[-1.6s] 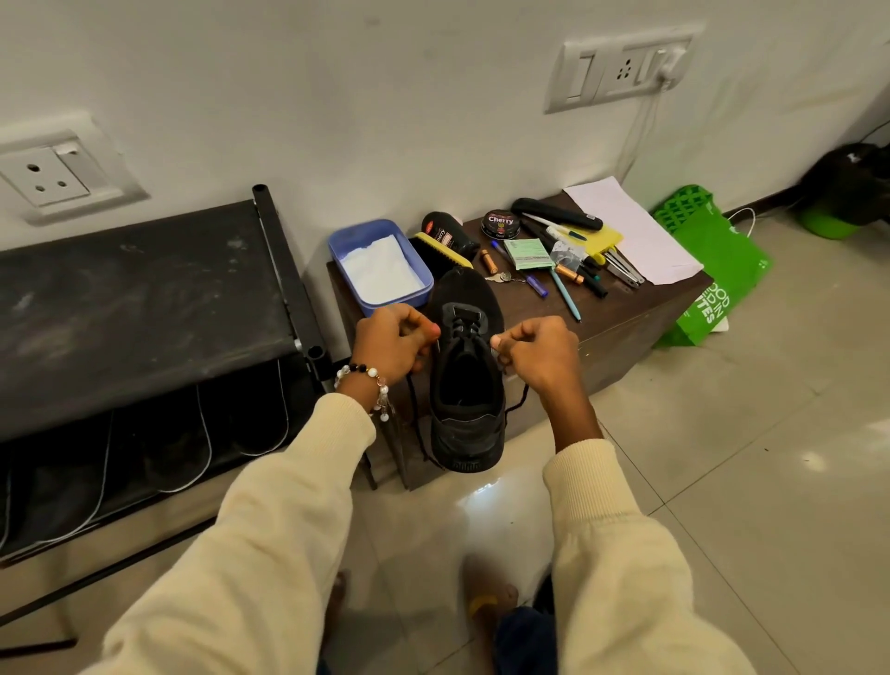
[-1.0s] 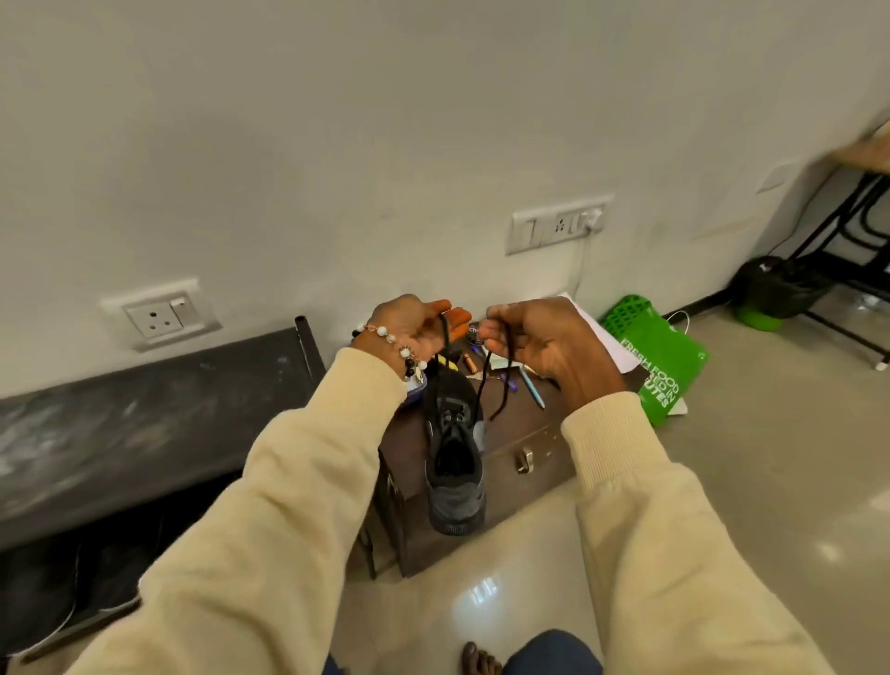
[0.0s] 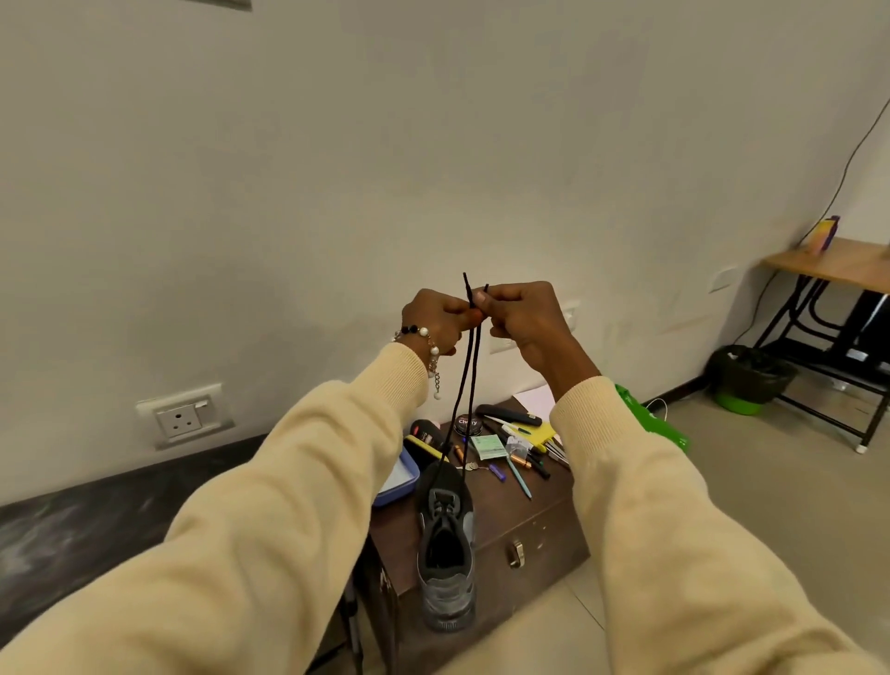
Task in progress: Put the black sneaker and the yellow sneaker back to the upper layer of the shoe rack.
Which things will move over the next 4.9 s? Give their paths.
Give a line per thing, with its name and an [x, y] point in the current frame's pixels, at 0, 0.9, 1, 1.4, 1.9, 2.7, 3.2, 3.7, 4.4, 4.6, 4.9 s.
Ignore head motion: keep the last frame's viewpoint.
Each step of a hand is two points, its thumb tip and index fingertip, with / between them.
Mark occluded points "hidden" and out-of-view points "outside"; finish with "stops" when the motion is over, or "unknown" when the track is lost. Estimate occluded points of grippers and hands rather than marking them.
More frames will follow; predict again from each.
left hand: [480, 311]/[473, 309] [481, 324]/[476, 309] [479, 345]/[486, 341] [461, 362]/[463, 347] [456, 357]/[470, 351] [448, 450]/[448, 446] [439, 462]/[442, 453] [429, 532]/[420, 533] [425, 538]/[423, 525] [429, 546]/[420, 517] [425, 537]/[422, 517]
right hand: [476, 298]/[475, 293] [476, 291]/[476, 294] [480, 292]/[482, 297] [518, 365]/[521, 357] [443, 416]/[434, 410] [471, 408]/[471, 418] [443, 482]/[435, 486] [445, 508]/[438, 511] [445, 541]/[442, 536] [447, 542]/[447, 534] [440, 530]/[441, 527]

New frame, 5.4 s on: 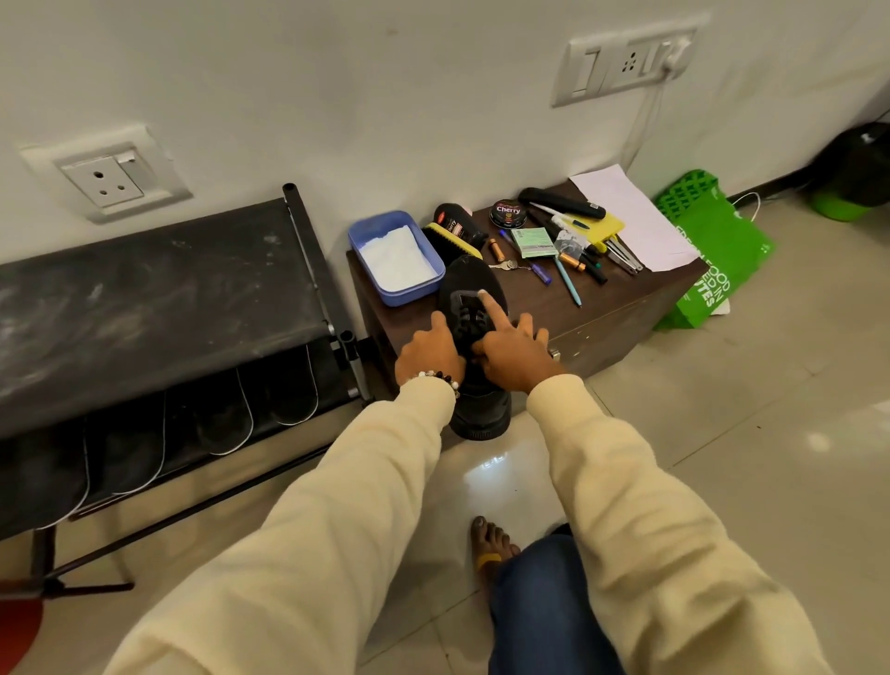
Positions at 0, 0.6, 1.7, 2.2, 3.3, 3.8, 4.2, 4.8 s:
black sneaker: [471, 348] [476, 343] [749, 629] [678, 663] [680, 652] [680, 652] hidden hidden
black sneaker: hidden hidden [612, 589] [612, 589] [605, 578] [682, 525] [672, 431] [490, 360]
left hand: [461, 354]/[440, 329] [462, 345]/[444, 345] [714, 658]/[697, 643] outside unknown
right hand: [482, 364]/[475, 368] [485, 348]/[504, 337] [749, 672]/[744, 658] outside [578, 650]/[582, 654] [654, 572]/[662, 550] [665, 464]/[664, 450] [516, 373]/[532, 376]

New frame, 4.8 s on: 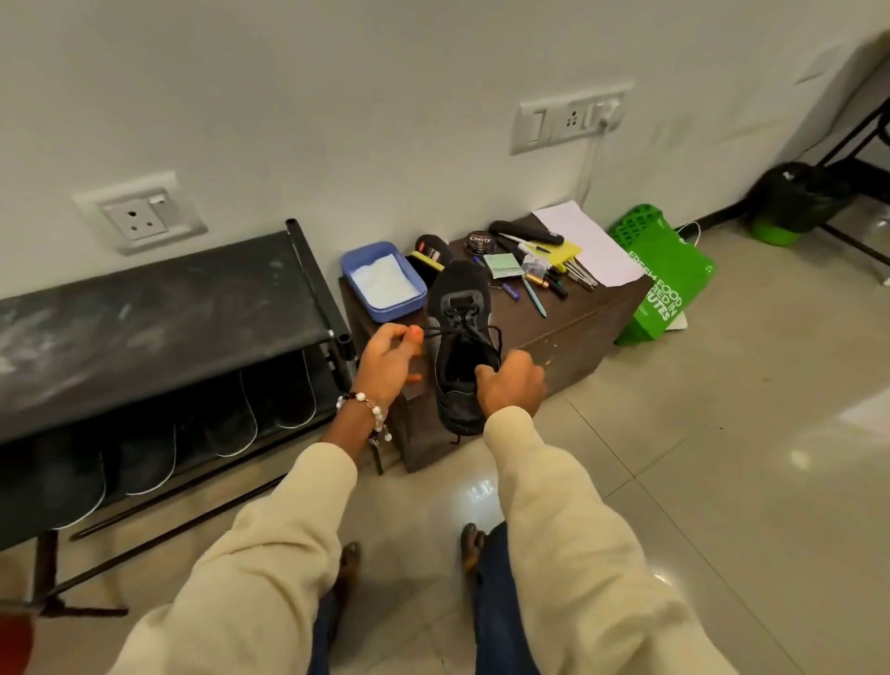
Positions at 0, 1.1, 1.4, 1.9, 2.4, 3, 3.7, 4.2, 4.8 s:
left hand: [417, 331]/[422, 337] [434, 308]/[441, 306] [443, 313]/[449, 309] [443, 312]/[450, 310] [442, 315]/[449, 315] [437, 319]/[446, 315] [433, 320]/[442, 316] [429, 313]/[437, 311] [433, 311]/[441, 312]
right hand: [488, 365]/[502, 368] [491, 312]/[479, 307] [477, 317]/[467, 309] [473, 317]/[464, 317] stops

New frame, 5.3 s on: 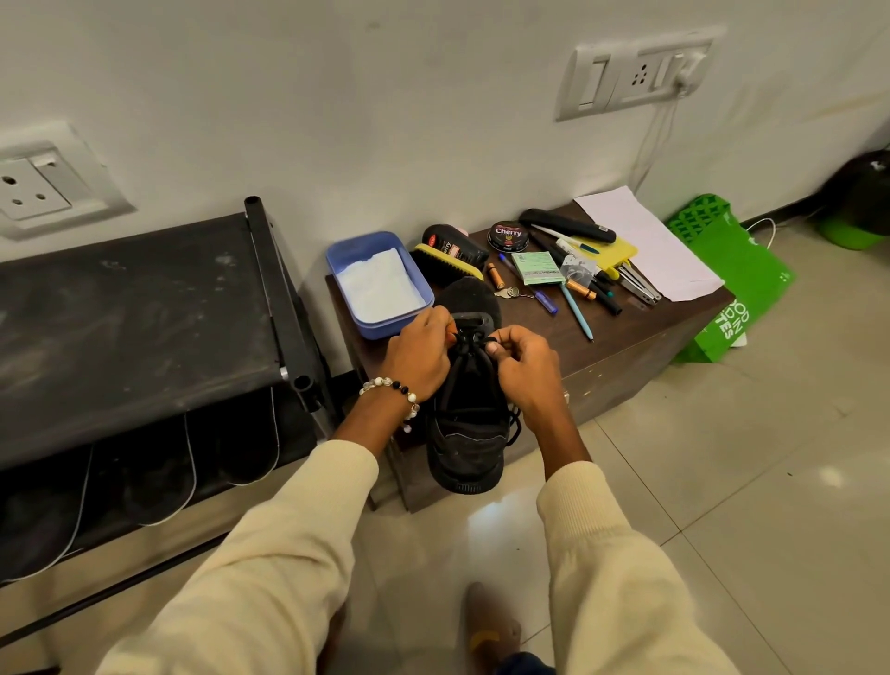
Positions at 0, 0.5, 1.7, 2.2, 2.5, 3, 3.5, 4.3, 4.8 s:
left hand: [438, 334]/[448, 334] [430, 333]/[445, 329] [448, 349]/[466, 338] [444, 335]/[452, 337] [447, 347]/[454, 338] [443, 335]/[446, 328] [439, 329]/[440, 328] [445, 343]/[443, 346] [442, 346]/[435, 368]
right hand: [494, 345]/[484, 341] [491, 344]/[482, 341] [494, 353]/[478, 339] [504, 351]/[489, 349] [495, 350]/[481, 344] [497, 344]/[487, 345] [496, 342]/[487, 344] [501, 354]/[492, 349] [510, 345]/[502, 360]

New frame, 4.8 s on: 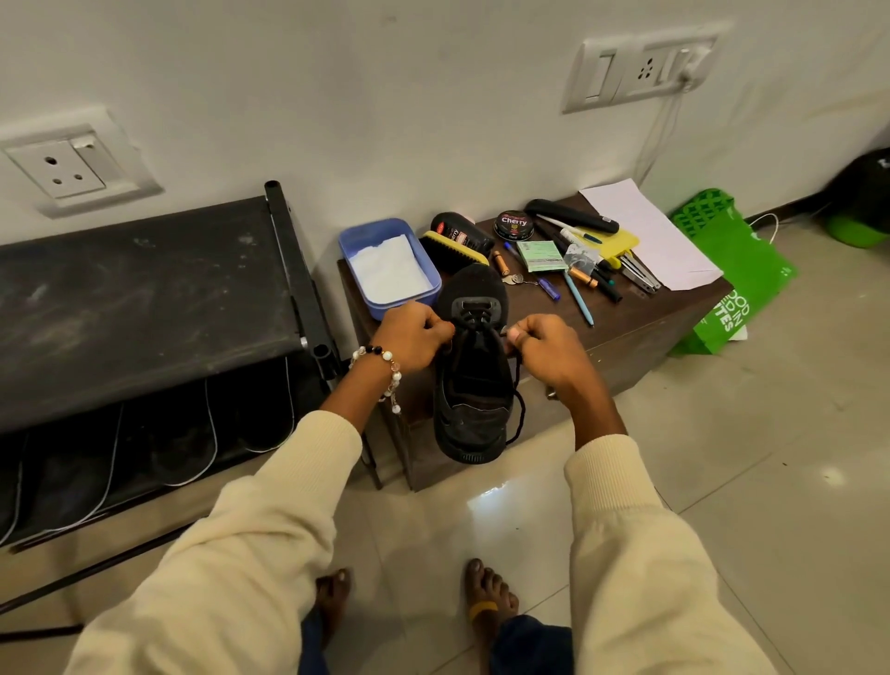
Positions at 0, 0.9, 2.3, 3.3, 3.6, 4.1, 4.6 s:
black sneaker: [473, 365] [474, 365] [494, 387] [493, 382] [487, 378] [481, 372] [480, 369]
left hand: [449, 324]/[442, 346] [437, 317]/[441, 341] outside outside outside [582, 6]/[604, 6] [421, 65]/[442, 71]
right hand: [514, 325]/[506, 339] [518, 334]/[509, 346] outside outside outside [516, 172]/[511, 159] [520, 154]/[499, 176]

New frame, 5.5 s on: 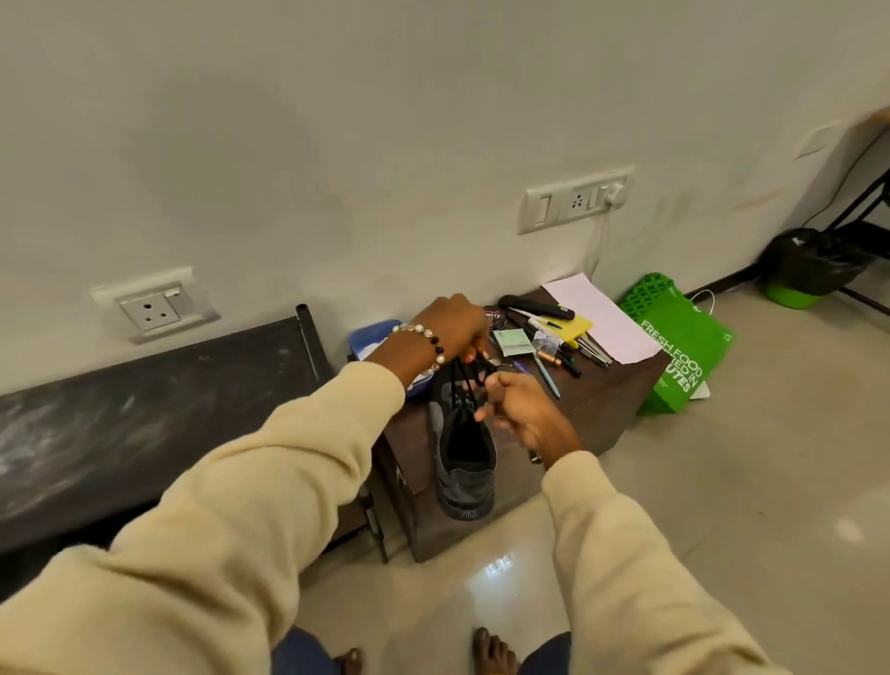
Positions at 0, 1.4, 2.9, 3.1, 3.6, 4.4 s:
left hand: [466, 346]/[475, 347] [440, 420]/[441, 420] [445, 432]/[438, 410] [448, 435]/[439, 410] [462, 454]/[443, 413] [454, 456]/[439, 414]
right hand: [489, 382]/[480, 389] [465, 425]/[460, 427] [464, 437]/[461, 426] [462, 443]/[475, 414] [465, 430]/[487, 418] [460, 442]/[475, 411]

